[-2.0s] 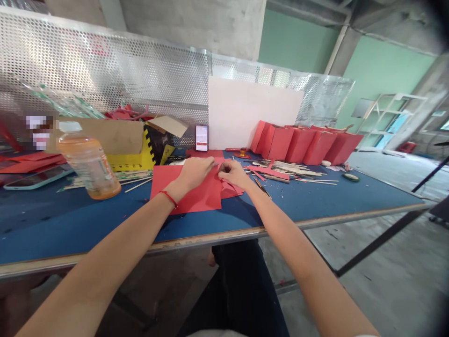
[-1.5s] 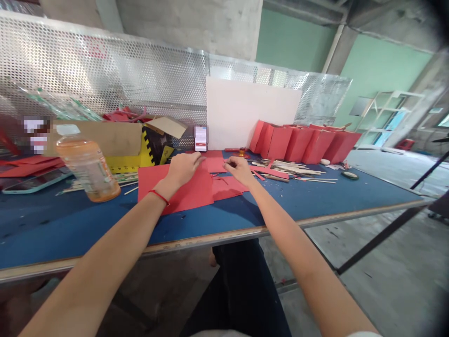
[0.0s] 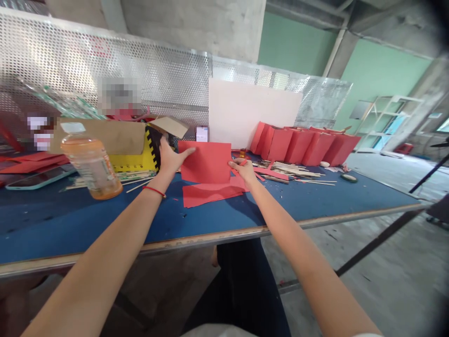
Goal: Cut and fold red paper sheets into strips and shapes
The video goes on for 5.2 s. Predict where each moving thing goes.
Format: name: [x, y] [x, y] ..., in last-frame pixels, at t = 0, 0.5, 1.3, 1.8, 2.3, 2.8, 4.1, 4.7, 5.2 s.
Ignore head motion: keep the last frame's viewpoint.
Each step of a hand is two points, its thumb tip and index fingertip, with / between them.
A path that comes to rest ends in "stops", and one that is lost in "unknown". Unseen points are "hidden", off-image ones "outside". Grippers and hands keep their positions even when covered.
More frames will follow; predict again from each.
red paper sheet with a torn edge: [205, 163] [201, 168] [204, 162] [205, 161] [201, 160] [202, 160] [206, 162] [207, 163] [195, 153]
left hand: [194, 149]/[169, 133] [192, 160]/[191, 156] [196, 162]/[193, 157] [193, 158]/[191, 158] [189, 159]/[187, 157] [192, 160]/[190, 157] [199, 164]/[197, 158] [200, 165]/[197, 159] [185, 156]/[183, 154]

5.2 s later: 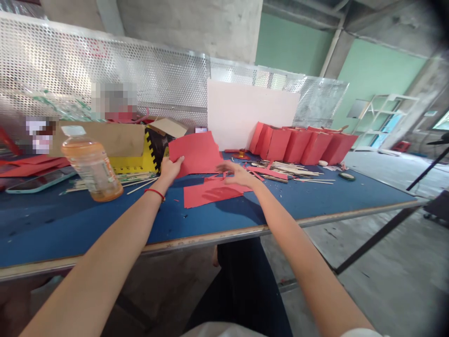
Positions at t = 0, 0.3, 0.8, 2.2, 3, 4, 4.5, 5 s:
red paper sheet with a torn edge: [195, 154] [197, 154] [199, 153] [200, 154] [211, 165] [184, 210] [183, 215] [181, 219]
left hand: [185, 157]/[183, 155] [185, 157]/[183, 153] [186, 156]/[185, 153] [191, 157]/[189, 152] [202, 166]/[199, 158] [171, 203]/[165, 209] [170, 206]/[164, 182] [212, 212]/[214, 208]
right hand: [224, 182]/[217, 169] [225, 197]/[206, 183] [216, 196]/[218, 200] [237, 157]/[235, 156] [234, 160]/[237, 165] [214, 203]/[221, 204] [219, 206]/[220, 204] [220, 209]/[223, 210]

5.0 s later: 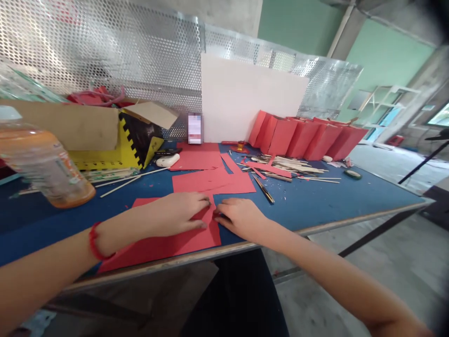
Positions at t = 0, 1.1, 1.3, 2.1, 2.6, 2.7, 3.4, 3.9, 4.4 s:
red paper sheet with a torn edge: [165, 234] [169, 219] stops
gold and black craft knife: [264, 190] [257, 183] [255, 182] [227, 209] [222, 217] [222, 217] [216, 211] [219, 213] [216, 218]
left hand: [204, 223]/[207, 216] [203, 224]/[214, 207] stops

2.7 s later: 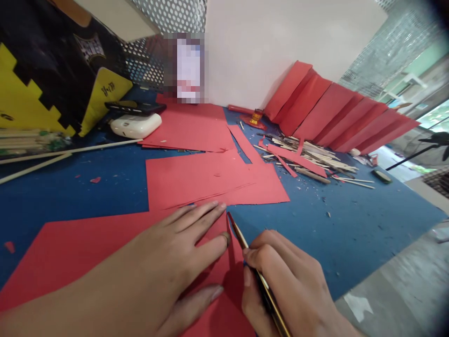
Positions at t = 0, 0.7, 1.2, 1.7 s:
gold and black craft knife: [262, 284] [240, 256] [255, 275] [245, 278]
left hand: [214, 278]/[235, 239] [212, 281]/[235, 237] [214, 278]/[238, 237] [204, 279]/[234, 238]
right hand: [255, 267]/[247, 287] [253, 272]/[245, 304] [252, 266]/[232, 255] [247, 266]/[232, 261]

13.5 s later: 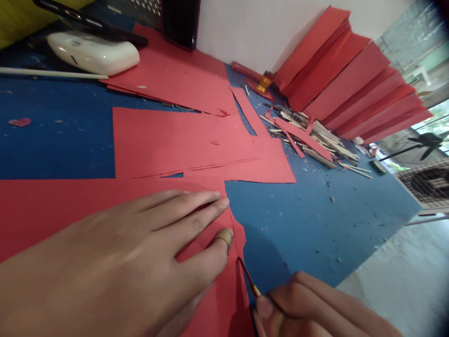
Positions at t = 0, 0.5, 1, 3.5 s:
red paper sheet with a torn edge: hidden hidden [82, 295] [107, 235]

